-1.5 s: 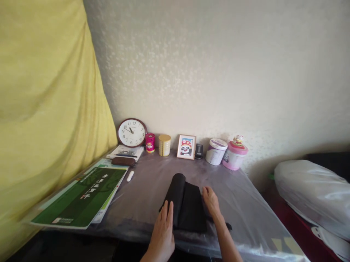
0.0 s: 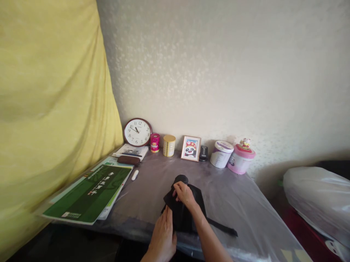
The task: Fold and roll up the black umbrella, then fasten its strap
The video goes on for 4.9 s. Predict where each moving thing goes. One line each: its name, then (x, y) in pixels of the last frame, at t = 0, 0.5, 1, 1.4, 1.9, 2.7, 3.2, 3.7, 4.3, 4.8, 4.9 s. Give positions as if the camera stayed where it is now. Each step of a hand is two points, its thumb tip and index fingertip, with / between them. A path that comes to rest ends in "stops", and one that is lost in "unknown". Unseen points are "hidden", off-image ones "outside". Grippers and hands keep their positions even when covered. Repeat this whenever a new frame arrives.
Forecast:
left hand: (169, 236)/(171, 206) (171, 228)/(170, 213) (175, 229)/(175, 205) (174, 233)/(174, 204) (169, 238)/(173, 203) (169, 236)/(173, 203) (169, 236)/(173, 203) (169, 238)/(173, 205) (170, 234)/(170, 203) (175, 231)/(175, 204) (172, 232)/(174, 204)
right hand: (175, 185)/(173, 189) (174, 187)/(172, 194) (173, 193)/(169, 195) (176, 182)/(172, 184) (202, 189)/(201, 187) (199, 196)/(199, 195) (199, 194)/(197, 194) (181, 181)/(181, 179) (174, 185)/(172, 185) (173, 188)/(169, 191) (173, 190)/(168, 192)

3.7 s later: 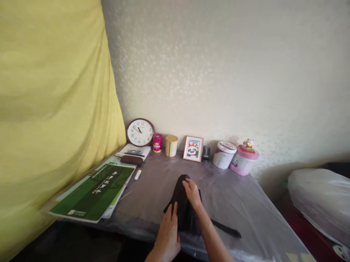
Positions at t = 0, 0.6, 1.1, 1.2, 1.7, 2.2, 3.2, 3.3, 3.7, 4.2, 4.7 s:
left hand: (172, 238)/(176, 205) (173, 234)/(173, 203) (177, 231)/(177, 204) (175, 232)/(177, 204) (172, 233)/(174, 205) (172, 229)/(174, 204) (171, 237)/(173, 204) (171, 236)/(172, 204) (170, 235)/(172, 210) (171, 233)/(174, 203) (168, 234)/(176, 202)
right hand: (184, 181)/(183, 179) (177, 185)/(175, 185) (176, 188)/(172, 191) (175, 190)/(171, 193) (177, 186)/(173, 189) (205, 189)/(201, 188) (188, 186)/(187, 183) (184, 185)/(185, 182) (179, 186)/(176, 185) (176, 191)/(172, 191) (182, 190)/(180, 188)

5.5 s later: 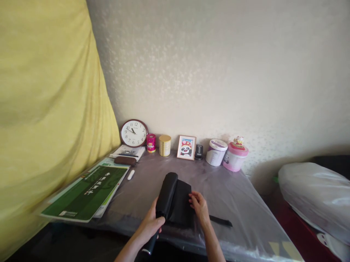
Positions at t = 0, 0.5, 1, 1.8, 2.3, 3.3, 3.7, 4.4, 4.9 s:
left hand: (163, 220)/(159, 196) (159, 226)/(157, 199) (159, 227)/(157, 200) (158, 222)/(153, 198) (161, 223)/(159, 201) (158, 230)/(160, 202) (158, 229)/(160, 202) stops
right hand: (192, 196)/(191, 193) (191, 195)/(190, 194) (174, 186)/(175, 182) (160, 190)/(158, 192) (160, 189)/(158, 191) (168, 176)/(164, 175) (166, 180)/(162, 180) (187, 191)/(186, 191) (183, 193)/(184, 192)

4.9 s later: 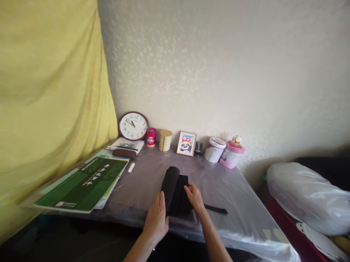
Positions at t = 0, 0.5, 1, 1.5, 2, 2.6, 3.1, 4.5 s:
right hand: (186, 186)/(186, 185) (173, 179)/(174, 175) (168, 181)/(170, 176) (167, 180)/(168, 176) (166, 180)/(163, 182) (165, 185)/(161, 184) (170, 174)/(166, 171) (182, 186)/(182, 183)

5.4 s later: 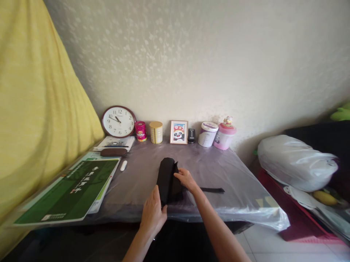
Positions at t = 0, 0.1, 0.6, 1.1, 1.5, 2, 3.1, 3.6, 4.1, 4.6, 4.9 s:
black folding umbrella: (167, 183) (168, 182) (168, 183) (168, 181) (167, 182) (167, 184) (166, 185) (165, 185) (168, 180) (167, 176) (170, 174)
left hand: (162, 205)/(157, 186) (162, 204)/(157, 186) (161, 206)/(157, 187) (161, 207)/(158, 186) (161, 208)/(158, 187) (160, 213)/(160, 192) unknown

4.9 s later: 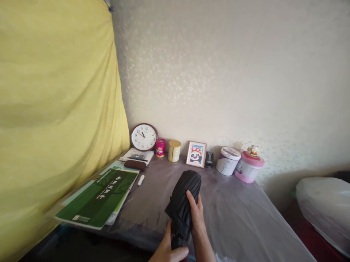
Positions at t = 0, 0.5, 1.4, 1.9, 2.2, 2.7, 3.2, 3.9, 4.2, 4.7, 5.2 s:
black folding umbrella: (184, 202) (184, 203) (185, 207) (185, 208) (185, 208) (184, 207) (185, 209) (184, 207) (181, 208) stops
left hand: (188, 250)/(180, 219) (182, 249)/(174, 216) (185, 254)/(179, 220) (185, 253)/(179, 217) (179, 256)/(175, 215) (179, 254)/(174, 214) (184, 253)/(178, 218) (180, 234)/(174, 202) (172, 233)/(175, 205) (172, 231)/(176, 207) (172, 231)/(178, 209)

